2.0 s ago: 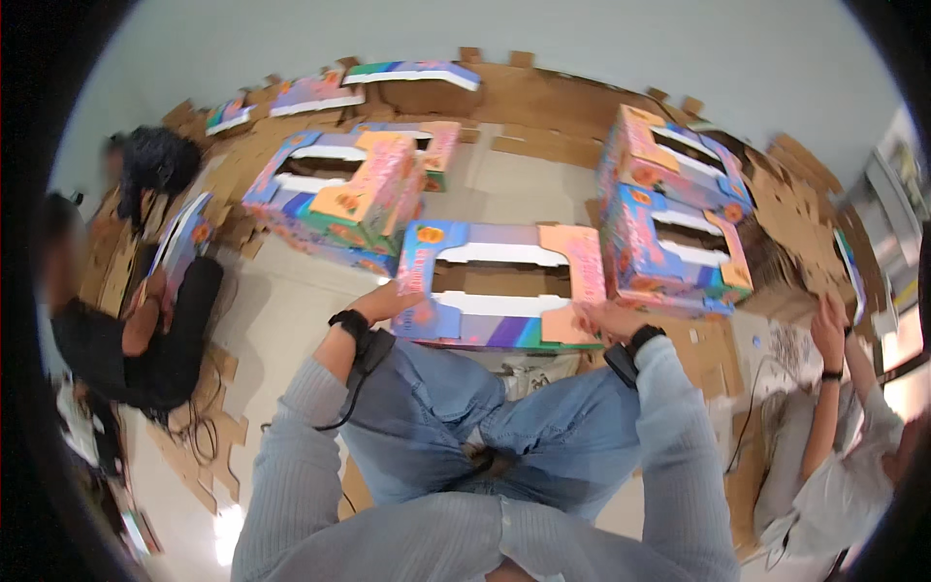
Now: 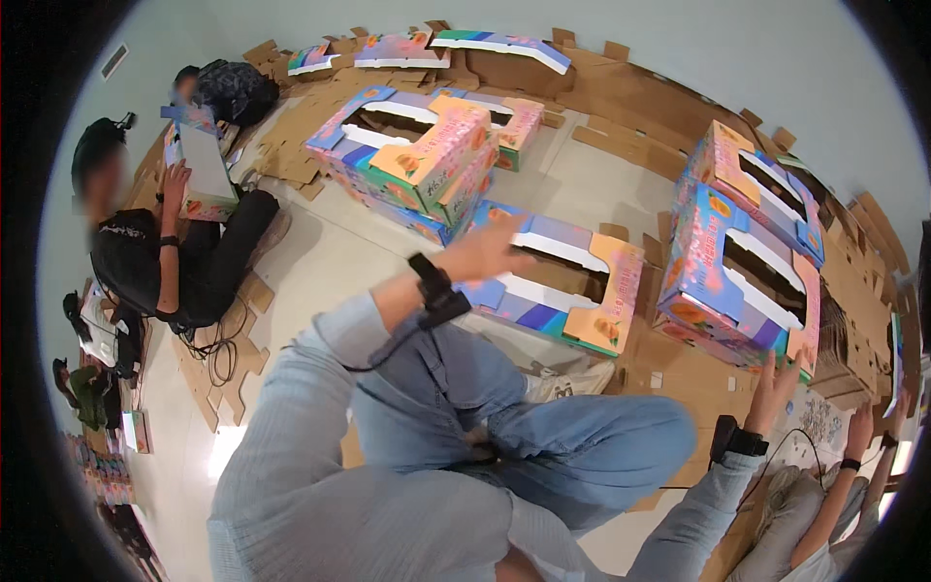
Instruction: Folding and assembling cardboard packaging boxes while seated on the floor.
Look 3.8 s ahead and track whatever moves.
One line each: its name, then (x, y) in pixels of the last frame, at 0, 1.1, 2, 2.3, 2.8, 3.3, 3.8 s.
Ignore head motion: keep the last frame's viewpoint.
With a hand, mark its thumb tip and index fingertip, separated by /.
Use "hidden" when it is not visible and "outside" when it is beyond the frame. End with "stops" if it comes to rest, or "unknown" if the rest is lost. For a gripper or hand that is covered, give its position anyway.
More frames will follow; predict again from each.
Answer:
colorful peach-print cardboard box: (399, 141) (395, 152) (538, 264) (528, 260) stops
left hand: (530, 263)/(529, 221) (421, 219)/(435, 160) (596, 357)/(601, 305) (583, 353)/(592, 300) (542, 341)/(556, 276) stops
right hand: (775, 353)/(797, 349) (525, 340)/(544, 304) (626, 290)/(652, 278) (609, 296)/(630, 280) (573, 328)/(592, 293) (568, 343)/(584, 286) (563, 342)/(585, 287)

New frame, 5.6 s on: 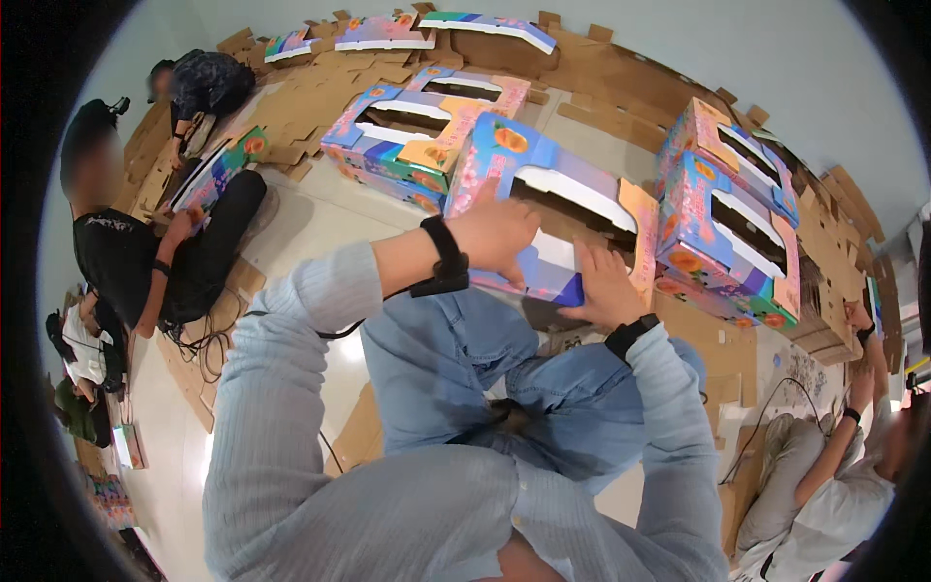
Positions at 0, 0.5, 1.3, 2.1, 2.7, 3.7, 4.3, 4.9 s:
colorful peach-print cardboard box: (556, 218) (517, 257) (551, 310) (551, 315) (561, 307) (539, 308) (536, 307) (535, 298)
left hand: (517, 291)/(522, 233) (440, 356)/(448, 276) (604, 305)/(646, 240) (601, 292)/(642, 243) (580, 393)/(604, 334) (485, 256)/(520, 183) (479, 251)/(510, 187) (459, 265)/(533, 207)
right hand: (567, 312)/(579, 239) (535, 368)/(528, 276) (528, 427)/(544, 336) (528, 422)/(553, 334) (610, 424)/(650, 351) (598, 418)/(641, 355) unknown

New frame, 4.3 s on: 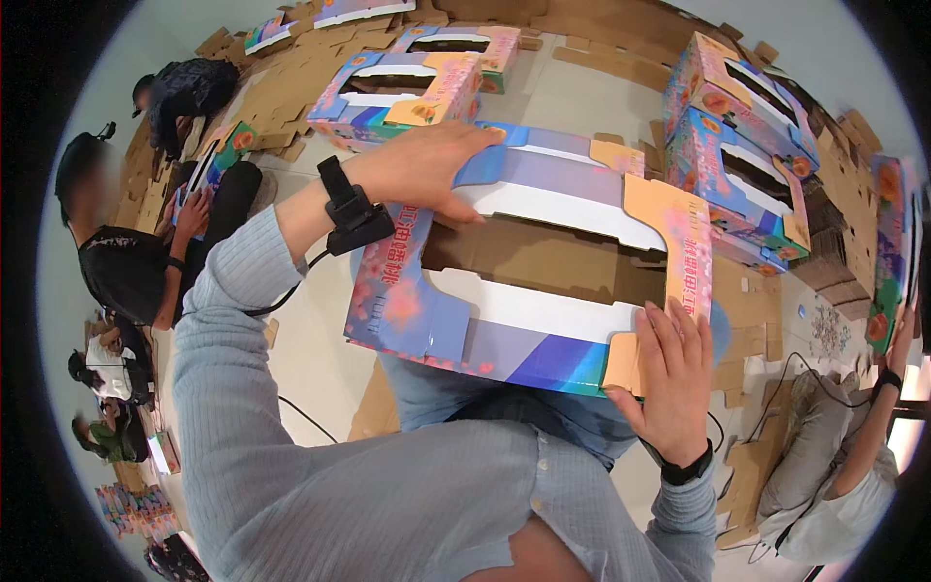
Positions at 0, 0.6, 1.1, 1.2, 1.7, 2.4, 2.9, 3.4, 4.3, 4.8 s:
colorful peach-print cardboard box: (535, 265) (531, 257) (533, 259) (536, 260) (539, 265) (533, 259) (532, 260) (532, 235) (520, 257) (561, 238)
left hand: (467, 210)/(495, 137) (450, 226)/(521, 157) (454, 207)/(525, 157) (473, 203)/(541, 161) (428, 264)/(436, 260) (440, 233)/(483, 150) (470, 221)/(488, 134) (456, 204)/(454, 114) (382, 330)/(384, 293) (417, 296)/(423, 252)

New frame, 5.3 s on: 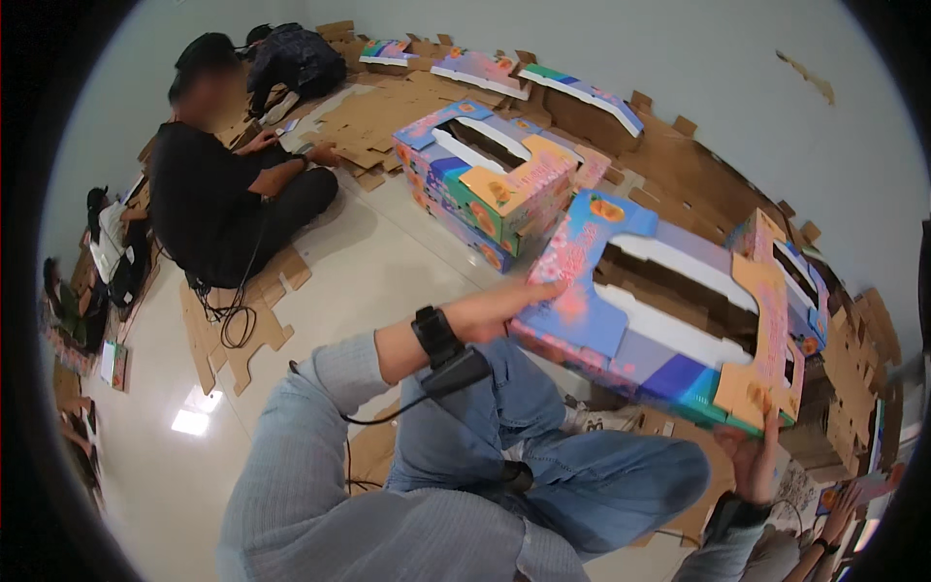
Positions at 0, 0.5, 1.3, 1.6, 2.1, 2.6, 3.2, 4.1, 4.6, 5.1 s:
colorful peach-print cardboard box: (662, 306) (633, 281) (614, 304) stops
left hand: (565, 282)/(575, 285) (564, 250)/(564, 268) (557, 327)/(583, 287) (549, 340)/(582, 299) (554, 308)/(574, 283) (347, 472)/(364, 447) (369, 492)/(373, 469) (357, 472)/(361, 455) (372, 449)/(376, 436) (356, 479)/(360, 466)
right hand: (779, 410)/(759, 390) (718, 347)/(707, 345) (643, 353)/(659, 320) (624, 376)/(642, 331) stops

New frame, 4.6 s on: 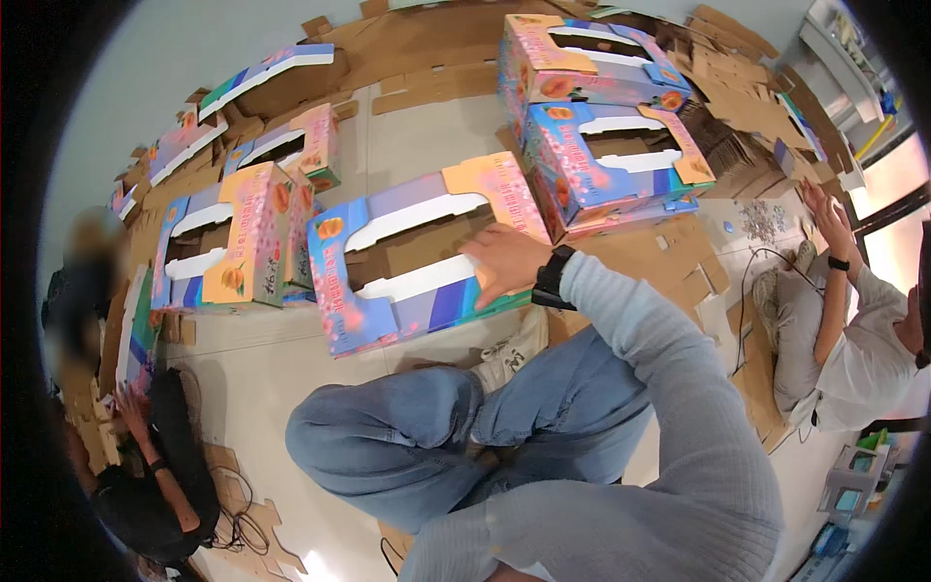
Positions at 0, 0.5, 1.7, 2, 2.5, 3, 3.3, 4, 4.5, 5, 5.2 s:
left hand: (395, 523)/(389, 507) (412, 553)/(406, 537) (348, 368)/(354, 332) (394, 339)/(387, 269) (418, 310)/(398, 280) (543, 340)/(524, 316) (553, 375)/(542, 349) (350, 304)/(364, 276) (332, 297)/(342, 279) (316, 291)/(328, 271) (350, 264)/(368, 244)
right hand: (481, 309)/(464, 248) (486, 305)/(470, 249) (487, 305)/(471, 246) (505, 293)/(485, 228) (482, 298)/(469, 241) (389, 413)/(427, 389) (434, 447)/(442, 440) (532, 418)/(521, 393) (756, 118)/(751, 102) (846, 158)/(833, 140) (634, 137)/(602, 124)

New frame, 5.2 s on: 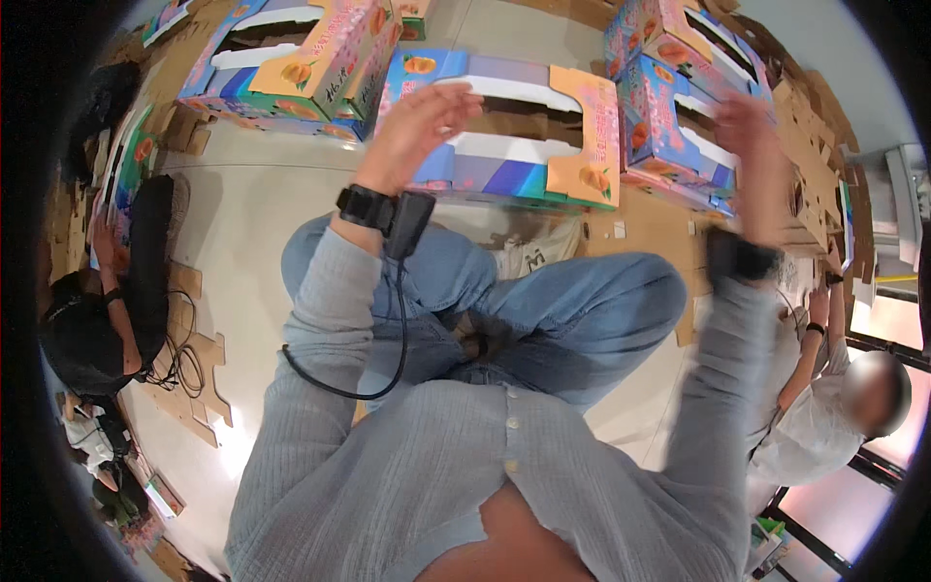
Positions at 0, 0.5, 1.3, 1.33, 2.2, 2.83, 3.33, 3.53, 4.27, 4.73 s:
left hand: (446, 94)/(466, 87) (532, 149)/(530, 162) (439, 188)/(446, 125) (437, 192)/(444, 128) (452, 112)/(458, 57) (455, 103)/(463, 55) (416, 187)/(427, 128) (414, 191)/(423, 136) (399, 135)/(372, 107) (397, 134)/(391, 120)
right hand: (746, 120)/(723, 97) (590, 96)/(563, 95) (547, 198)/(548, 139) (545, 200)/(548, 141) (473, 207)/(490, 135) (468, 202)/(485, 135) (556, 204)/(561, 147) (549, 202)/(562, 152) (575, 163)/(607, 135) (582, 168)/(596, 162)

